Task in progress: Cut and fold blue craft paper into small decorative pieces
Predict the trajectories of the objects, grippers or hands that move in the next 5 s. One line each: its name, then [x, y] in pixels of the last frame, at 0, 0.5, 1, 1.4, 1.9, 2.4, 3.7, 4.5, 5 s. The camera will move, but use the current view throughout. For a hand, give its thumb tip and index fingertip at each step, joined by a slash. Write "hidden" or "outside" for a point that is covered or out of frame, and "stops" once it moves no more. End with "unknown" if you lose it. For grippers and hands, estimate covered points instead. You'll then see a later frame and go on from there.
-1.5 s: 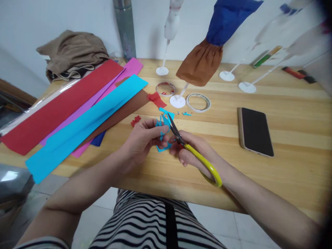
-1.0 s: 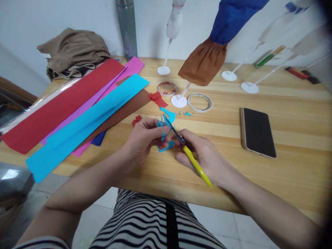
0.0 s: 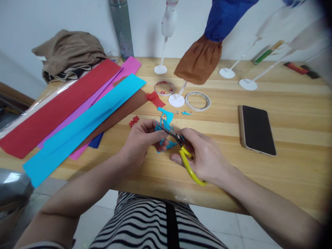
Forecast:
right hand: [166, 152]/[175, 144] [165, 152]/[175, 143] [167, 152]/[175, 143] [167, 149]/[177, 145] [168, 150]/[179, 145] [169, 150]/[178, 145] [170, 146]/[179, 147] stops

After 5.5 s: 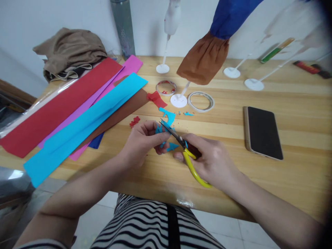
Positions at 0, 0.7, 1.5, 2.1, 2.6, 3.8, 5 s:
scissors with yellow and red handles: [185, 148] [185, 148] [184, 149] [184, 149] [184, 149] [191, 131] [197, 128]
small light blue paper cutout: [162, 129] [162, 129] [162, 130] [162, 130] [162, 130] [172, 140] [177, 139]
left hand: [179, 136]/[166, 135] [181, 136]/[167, 135] [177, 135]/[166, 137] [177, 135]/[167, 137] [176, 134]/[165, 136] [186, 151]/[175, 139] [190, 150]/[175, 144]
right hand: [171, 150]/[180, 151] [170, 150]/[177, 149] [168, 151]/[178, 154] [169, 151]/[177, 156] [168, 153]/[173, 156] [172, 147]/[181, 132] [177, 141]/[185, 128]

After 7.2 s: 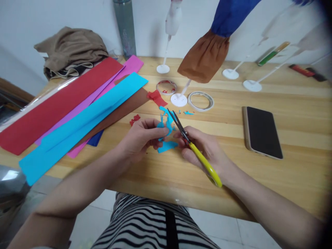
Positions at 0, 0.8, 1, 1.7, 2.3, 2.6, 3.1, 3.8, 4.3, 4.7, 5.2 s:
scissors with yellow and red handles: [189, 142] [186, 145] [186, 145] [186, 146] [186, 146] [186, 146] [185, 146] [186, 145] [192, 132] [203, 126] [202, 126]
small light blue paper cutout: [164, 127] [165, 128] [166, 128] [167, 129] [167, 129] [167, 129] [167, 130] [167, 129] [166, 127] [174, 138] [175, 139]
left hand: [179, 135]/[163, 133] [182, 133]/[163, 135] [183, 137]/[164, 135] [184, 138]/[165, 135] [184, 138]/[165, 136] [184, 139]/[165, 136] [184, 139]/[166, 136] [184, 136]/[164, 135] [180, 131]/[165, 132] [188, 140]/[173, 140] [186, 131]/[176, 139]
right hand: [174, 151]/[175, 144] [172, 151]/[171, 152] [170, 152]/[171, 152] [170, 151]/[172, 152] [170, 150]/[174, 154] [170, 150]/[176, 155] [171, 148]/[168, 154] [169, 148]/[172, 155] [169, 141]/[183, 138] [172, 139]/[189, 128] [173, 141]/[187, 129]

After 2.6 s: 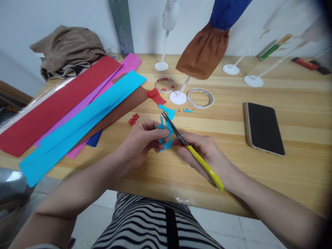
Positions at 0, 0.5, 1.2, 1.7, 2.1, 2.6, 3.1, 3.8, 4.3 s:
scissors with yellow and red handles: [186, 145] [185, 144] [185, 143] [192, 130] [202, 124] [202, 124] [202, 125] [186, 140] [185, 142]
small light blue paper cutout: [165, 128] [165, 128] [166, 128] [164, 126] [173, 137] [174, 138] [174, 135] [165, 125] [164, 125]
left hand: [183, 138]/[164, 135] [183, 137]/[164, 135] [183, 135]/[163, 134] [179, 130]/[164, 131] [187, 139]/[172, 139] [185, 129]/[175, 138] [192, 142]/[173, 141] [182, 131]/[162, 131] [180, 129]/[163, 129]
right hand: [169, 149]/[176, 154] [170, 147]/[168, 153] [168, 147]/[172, 153] [168, 140]/[183, 136] [170, 138]/[188, 126] [172, 140]/[186, 127] [171, 140]/[186, 127] [182, 142]/[173, 145] [175, 148]/[168, 147]

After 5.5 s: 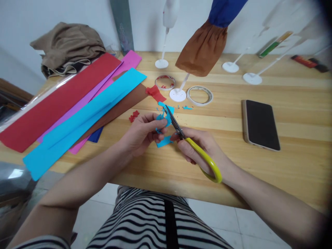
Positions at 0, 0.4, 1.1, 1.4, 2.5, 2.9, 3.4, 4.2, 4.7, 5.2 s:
scissors with yellow and red handles: [183, 137] [183, 136] [181, 136] [183, 135] [184, 130] [184, 124] stops
small light blue paper cutout: [163, 121] [163, 121] [163, 121] [162, 120] [166, 121] [170, 121] [177, 130] [179, 128] [177, 130] [174, 128]
left hand: [179, 121]/[162, 125] [177, 121]/[161, 124] [177, 121]/[162, 126] [178, 118]/[160, 124] [179, 121]/[162, 126] [183, 129]/[163, 126] [190, 143]/[178, 127] [188, 130]/[173, 136] [189, 129]/[175, 139] [186, 140]/[172, 134]
right hand: [173, 140]/[169, 145] [172, 138]/[169, 145] [169, 140]/[167, 146] [167, 139]/[171, 143] [183, 139]/[179, 122] [175, 131]/[174, 126] [173, 139]/[181, 138] [178, 127]/[186, 131] [171, 128]/[183, 133] [169, 128]/[180, 136]

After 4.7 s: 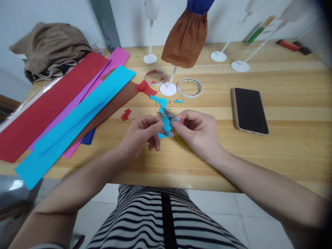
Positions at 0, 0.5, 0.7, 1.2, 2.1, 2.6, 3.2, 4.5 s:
left hand: [176, 122]/[165, 134] [176, 133]/[163, 128] [174, 134]/[163, 127] [169, 128]/[162, 128] [166, 134]/[163, 134] [164, 110]/[161, 128] [180, 129]/[168, 138] [178, 125]/[165, 136]
right hand: [160, 123]/[174, 126] [158, 123]/[171, 130] [158, 125]/[171, 129] [162, 124]/[171, 125] [165, 128]/[164, 133] [169, 120]/[173, 124] [170, 129]/[171, 131] [164, 126]/[175, 128]

